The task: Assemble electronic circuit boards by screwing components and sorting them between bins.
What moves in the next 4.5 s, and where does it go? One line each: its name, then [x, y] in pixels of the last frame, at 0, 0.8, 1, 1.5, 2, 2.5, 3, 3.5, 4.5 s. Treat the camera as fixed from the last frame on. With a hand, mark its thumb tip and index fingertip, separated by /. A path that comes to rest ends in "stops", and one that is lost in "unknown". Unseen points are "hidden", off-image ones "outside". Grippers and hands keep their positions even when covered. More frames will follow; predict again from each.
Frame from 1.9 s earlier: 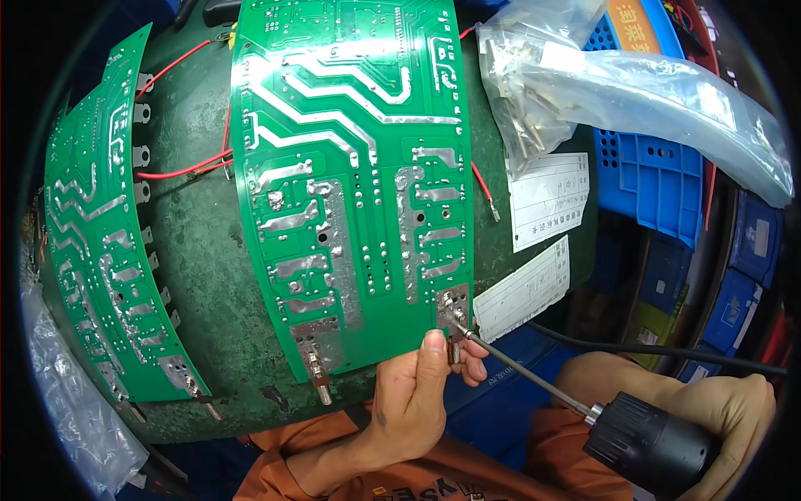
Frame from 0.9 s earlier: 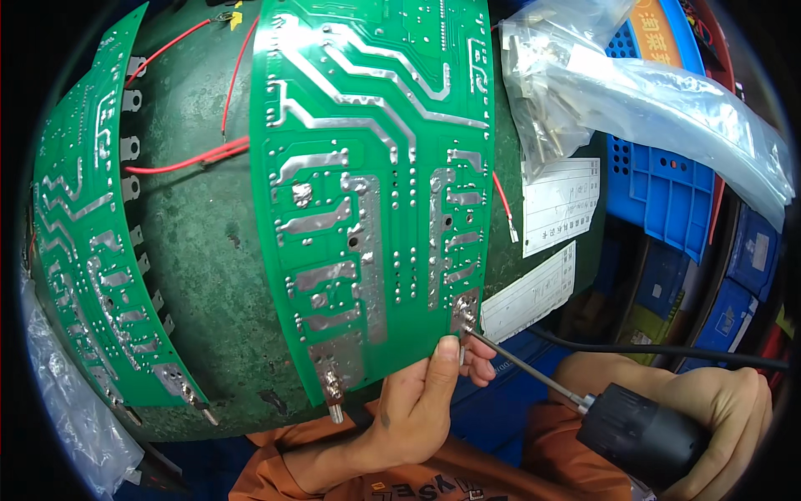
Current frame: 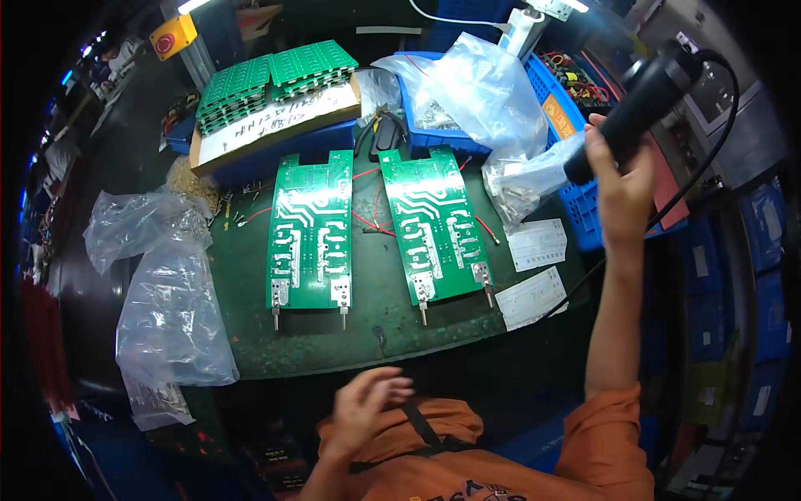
black electric screwdriver: [636, 110] [532, 39] [505, 26] stops
pink foam sheet: [663, 188] [663, 188] [663, 188] [663, 188] hidden [234, 439] outside [289, 479] [282, 478]
left hand: [385, 381]/[397, 370] [303, 447]/[302, 439] [267, 474]/[261, 466] [266, 437]/[261, 429] [279, 450]/[267, 438] outside/[254, 487] outside outside [270, 481]/[264, 480]
right hand: [595, 135]/[611, 116] [456, 347]/[449, 328] [490, 358]/[503, 345] [626, 185]/[650, 164] [747, 176]/[745, 166] outside [317, 496]/[309, 491] [294, 466]/[285, 469] [322, 481]/[319, 470]

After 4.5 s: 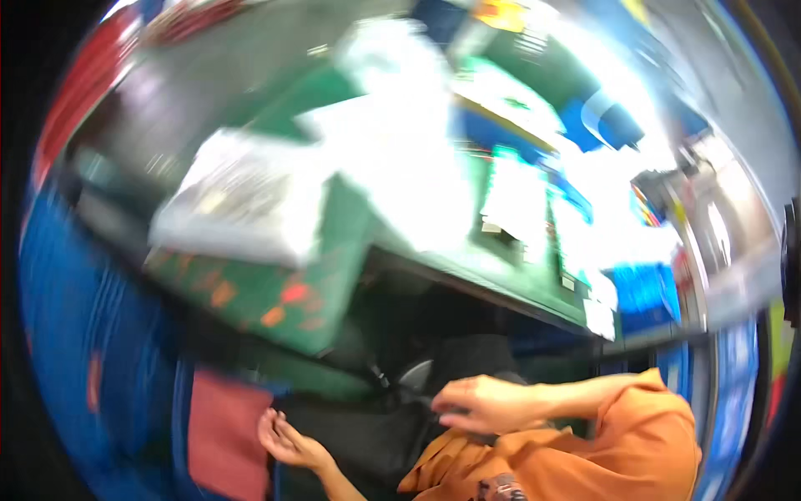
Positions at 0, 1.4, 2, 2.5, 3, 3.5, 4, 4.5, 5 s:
green circuit board with red wires: [571, 238] [584, 248] [555, 345] [352, 436] [247, 467] [215, 404] [219, 398] [218, 398] [219, 406]
left hand: [277, 421]/[264, 415] [575, 284]/[569, 258] [419, 356]/[401, 316] [329, 486]/[324, 453] [262, 499]/[259, 478] [212, 418]/[217, 413] [222, 411]/[226, 412] [228, 417]/[229, 425] [221, 461]/[211, 452]
right hand: [448, 422]/[441, 409] [582, 234]/[586, 227] [610, 337]/[536, 341] [417, 369]/[369, 430] [263, 445]/[272, 442] [220, 401]/[225, 389] [232, 398]/[234, 382] [235, 406]/[237, 386] [312, 453]/[305, 426]

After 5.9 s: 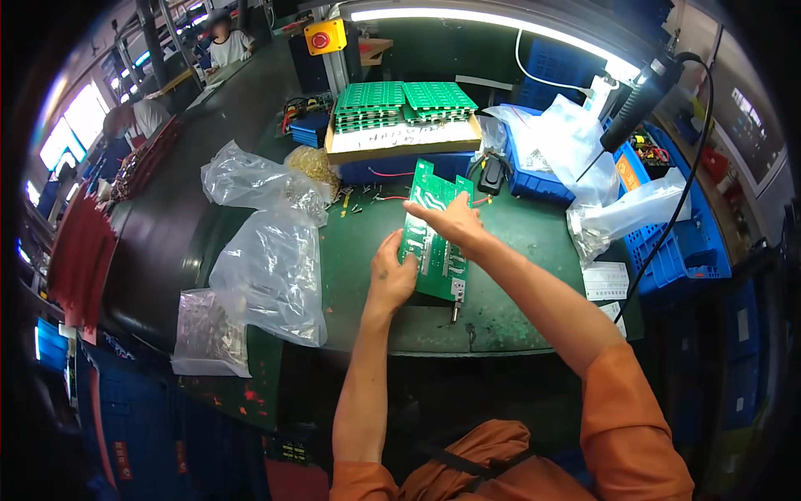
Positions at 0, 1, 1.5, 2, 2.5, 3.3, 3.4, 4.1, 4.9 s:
green circuit board with red wires: [436, 234] [345, 368] [309, 488] outside outside [294, 479] stops
left hand: [409, 250]/[403, 230] [315, 399]/[324, 374] outside outside outside [301, 490]/[303, 488] [300, 488]/[302, 487] [310, 490]/[311, 496] [357, 465]/[355, 461]
right hand: [408, 211]/[472, 203] [387, 348]/[330, 351] [342, 449]/[305, 472] outside outside [297, 480]/[296, 466] [298, 479]/[297, 464] [298, 489]/[293, 469] [417, 482]/[405, 474]

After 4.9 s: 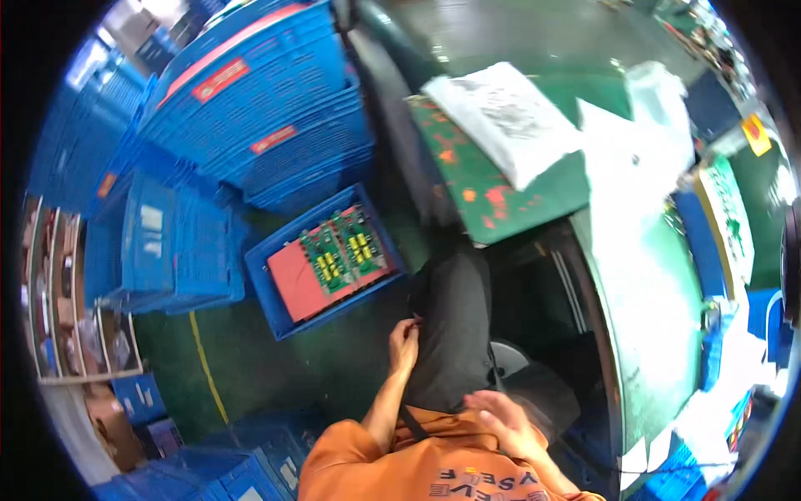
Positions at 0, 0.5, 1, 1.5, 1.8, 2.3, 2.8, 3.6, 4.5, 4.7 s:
left hand: [414, 325]/[416, 320] [587, 374]/[614, 363] [608, 363]/[643, 373] [606, 388]/[648, 367] [623, 351]/[648, 341] [615, 336]/[646, 328] [617, 307]/[640, 302] [618, 359]/[645, 348] [579, 500]/[592, 498] outside
right hand: [481, 414]/[475, 395] [488, 410]/[481, 401] [525, 493]/[527, 487] outside outside outside outside outside outside outside

